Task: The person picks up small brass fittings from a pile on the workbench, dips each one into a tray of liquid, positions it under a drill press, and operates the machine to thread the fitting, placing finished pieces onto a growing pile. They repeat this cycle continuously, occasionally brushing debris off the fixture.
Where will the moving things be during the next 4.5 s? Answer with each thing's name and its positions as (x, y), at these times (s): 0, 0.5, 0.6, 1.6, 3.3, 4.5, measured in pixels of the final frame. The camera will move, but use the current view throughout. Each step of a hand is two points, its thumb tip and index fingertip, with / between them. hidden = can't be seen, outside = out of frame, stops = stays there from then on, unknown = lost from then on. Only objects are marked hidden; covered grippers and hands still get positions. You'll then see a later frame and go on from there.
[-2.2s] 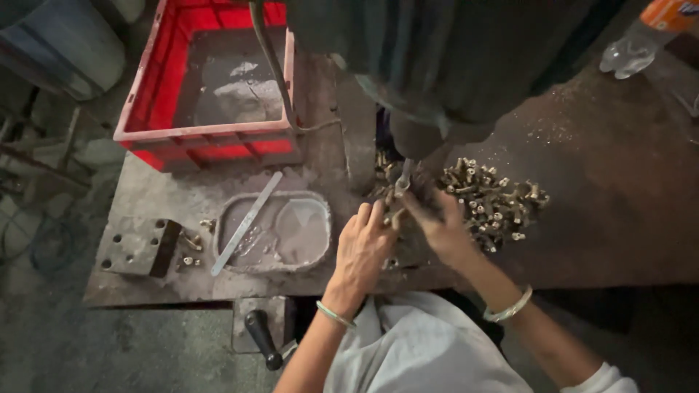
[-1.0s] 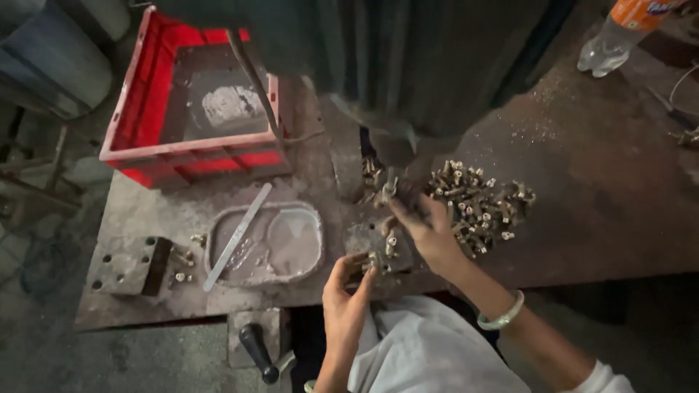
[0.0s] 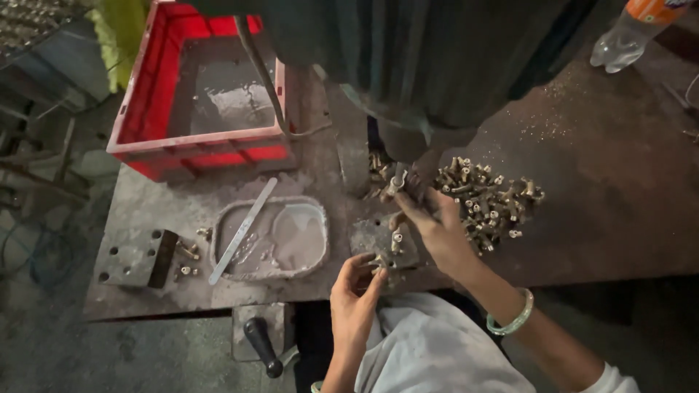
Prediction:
brass T-shaped fitting: (395, 183) (394, 183) (395, 185) (399, 211) hidden hidden
brass stem piece: (380, 263) (384, 265) (385, 266) hidden (372, 222) (372, 222)
left hand: (384, 270)/(375, 256) (386, 273)/(377, 258) (385, 273)/(376, 258) (374, 230)/(373, 211) (402, 309)/(397, 287) (404, 233)/(393, 213)
right hand: (399, 197)/(390, 193) (398, 196)/(388, 193) (398, 198)/(388, 195) (415, 238)/(412, 225) (636, 256)/(637, 244) (409, 247)/(402, 221)

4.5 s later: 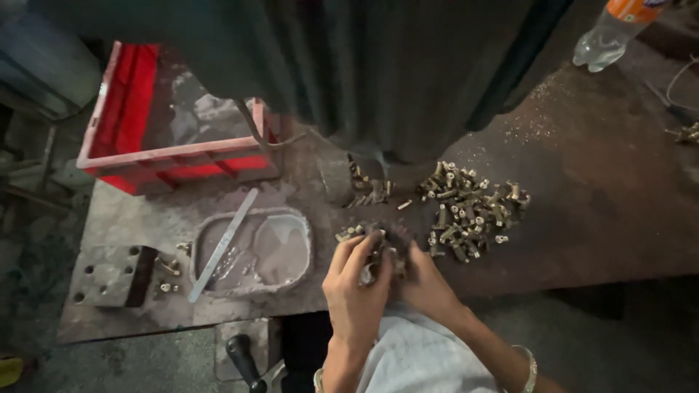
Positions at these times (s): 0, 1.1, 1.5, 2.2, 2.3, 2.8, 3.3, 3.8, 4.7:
brass T-shaped fitting: (382, 257) (371, 200) (376, 196) (377, 195) (377, 194) (377, 194) (375, 201) (379, 197) (380, 204)
brass T-shaped fitting: hidden hidden (405, 299) (408, 262) (406, 255) (386, 260) (368, 264) stops
left hand: (383, 253)/(372, 234) (419, 217)/(413, 210) (399, 308)/(403, 296) (401, 281)/(401, 261) (394, 274)/(401, 253) (382, 276)/(370, 240) (429, 271)/(426, 261) (270, 285)/(273, 276) (356, 302)/(352, 292)
right hand: (392, 264)/(385, 237) (345, 189)/(361, 215) (348, 215)/(375, 226) (348, 212)/(369, 224) (348, 217)/(364, 226) (348, 217)/(367, 223) (354, 188)/(363, 200) (346, 209)/(358, 209) (349, 201)/(354, 207)

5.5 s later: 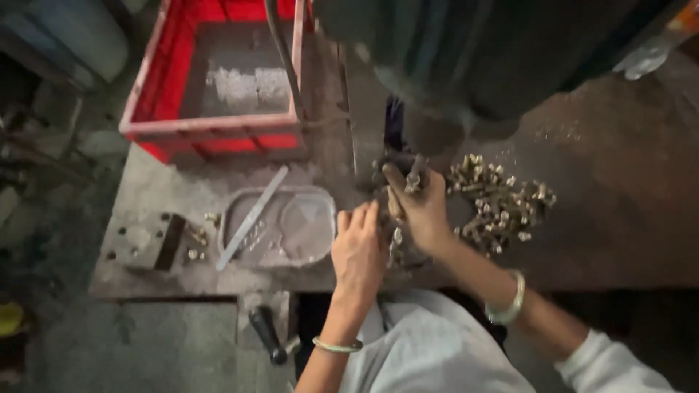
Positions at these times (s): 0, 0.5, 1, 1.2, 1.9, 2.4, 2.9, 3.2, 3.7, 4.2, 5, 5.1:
brass stem piece: (372, 236) (373, 244) (374, 262) (374, 261) (374, 243) (374, 230) stops
brass T-shaped fitting: (414, 181) (411, 182) (413, 176) (411, 180) (410, 208) hidden hidden hidden hidden hidden hidden hidden
dark purple rag: (394, 122) (394, 122) (394, 122) (394, 122) (394, 122) (394, 122) (394, 122) (394, 122) (380, 108) (380, 120) stops
left hand: (376, 233)/(372, 202) (376, 256)/(369, 236) (373, 271)/(367, 254) (374, 276)/(364, 255) (389, 226)/(394, 199) (356, 289)/(364, 273) (332, 276)/(320, 250) (338, 317)/(325, 298) (341, 319)/(333, 302) (343, 316)/(336, 300) (354, 330)/(347, 314) (359, 331)/(352, 312)
right hand: (380, 176)/(383, 190) (378, 179)/(379, 182) (385, 174)/(386, 183) (382, 176)/(383, 183) (392, 204)/(391, 192) (430, 309)/(441, 282) (467, 107)/(467, 95) (464, 106)/(463, 91) (451, 118)/(450, 98) (474, 96)/(468, 83) (461, 127)/(456, 113) (473, 123)/(466, 108)

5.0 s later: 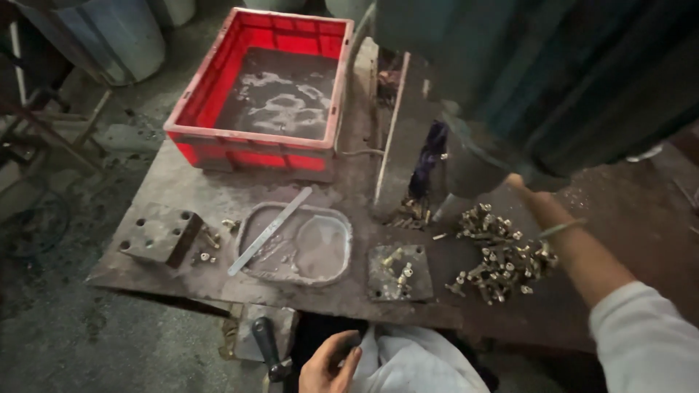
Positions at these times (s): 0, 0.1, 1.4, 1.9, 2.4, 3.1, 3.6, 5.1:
brass T-shaped fitting: (405, 276) (405, 276) (405, 276) (405, 276) (405, 276) (405, 276) (406, 271) (415, 217)
left hand: (357, 352)/(351, 335) (362, 354)/(357, 333) (368, 363)/(363, 342) (373, 375)/(368, 355) (380, 381)/(376, 357) (399, 349)/(397, 324) (387, 352)/(382, 331) (466, 315)/(462, 312)
right hand: (480, 175)/(477, 161) (493, 174)/(488, 159) (453, 182)/(457, 157) (458, 216)/(458, 205) (503, 216)/(498, 206) (517, 353)/(549, 339) (425, 285)/(415, 274) (437, 231)/(432, 222)

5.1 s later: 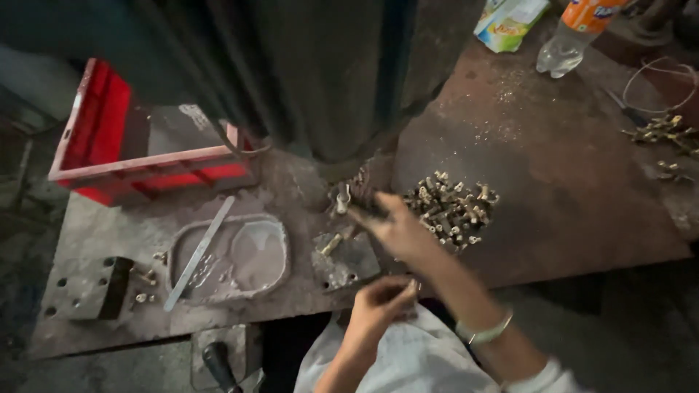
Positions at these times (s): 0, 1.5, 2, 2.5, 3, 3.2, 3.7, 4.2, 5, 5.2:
brass stem piece: (331, 245) (331, 245) (331, 245) (331, 245) (331, 245) (331, 245) (331, 245) (331, 245) (326, 262) (326, 265)
brass T-shaped fitting: (413, 287) hidden (346, 271) stops
small brass pin: hidden hidden hidden hidden (251, 292) (256, 288) (332, 287) (346, 284) hidden hidden
left hand: (410, 286)/(409, 283) (384, 265)/(386, 248) (382, 304)/(381, 291) (231, 282)/(237, 273) (237, 292)/(247, 285) (245, 292)/(252, 282) (328, 302)/(324, 293) (347, 295)/(338, 286) (325, 280)/(317, 258) (318, 278)/(306, 257)
right hand: (354, 214)/(351, 205) (358, 217)/(348, 209) (359, 214)/(351, 209) (363, 230)/(353, 213) (359, 220)/(356, 218) (357, 219)/(349, 218) (356, 218)/(353, 221) (351, 222)/(345, 216) (352, 220)/(342, 216) (356, 225)/(346, 221)

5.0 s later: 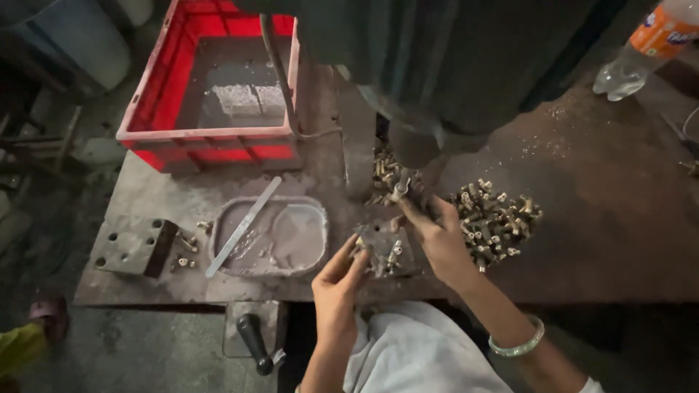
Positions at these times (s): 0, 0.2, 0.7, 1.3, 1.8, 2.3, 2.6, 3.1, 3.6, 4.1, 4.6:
brass stem piece: (362, 245) (364, 246) (370, 239) (377, 231) stops
brass T-shaped fitting: (400, 190) (402, 196) (401, 227) (227, 72) hidden hidden hidden hidden hidden hidden hidden
brass T-shaped fitting: (394, 254) (394, 254) (394, 254) (404, 237) (414, 190) (392, 188) (403, 186) (407, 184) (404, 185) (406, 186) (398, 192)
brass T-shaped fitting: hidden hidden hidden hidden hidden hidden hidden (451, 277) (429, 267) (407, 258) (386, 248)
left hand: (367, 259)/(360, 237) (365, 255)/(353, 233) (364, 237)/(372, 214) (321, 237)/(324, 210) (410, 206)/(395, 181) (453, 236)/(443, 217) (465, 232)/(453, 216) (444, 286)/(441, 272) (394, 270)/(397, 241) (435, 258)/(440, 246) (286, 255)/(292, 249)
right hand: (404, 203)/(393, 198) (405, 210)/(395, 205) (417, 248)/(411, 232) (410, 259)/(409, 254) (418, 217)/(413, 202) (389, 206)/(393, 202) (402, 199)/(402, 196) (412, 200)/(400, 198) (412, 200)/(405, 197) (412, 199)/(403, 194) (400, 206)/(392, 201)

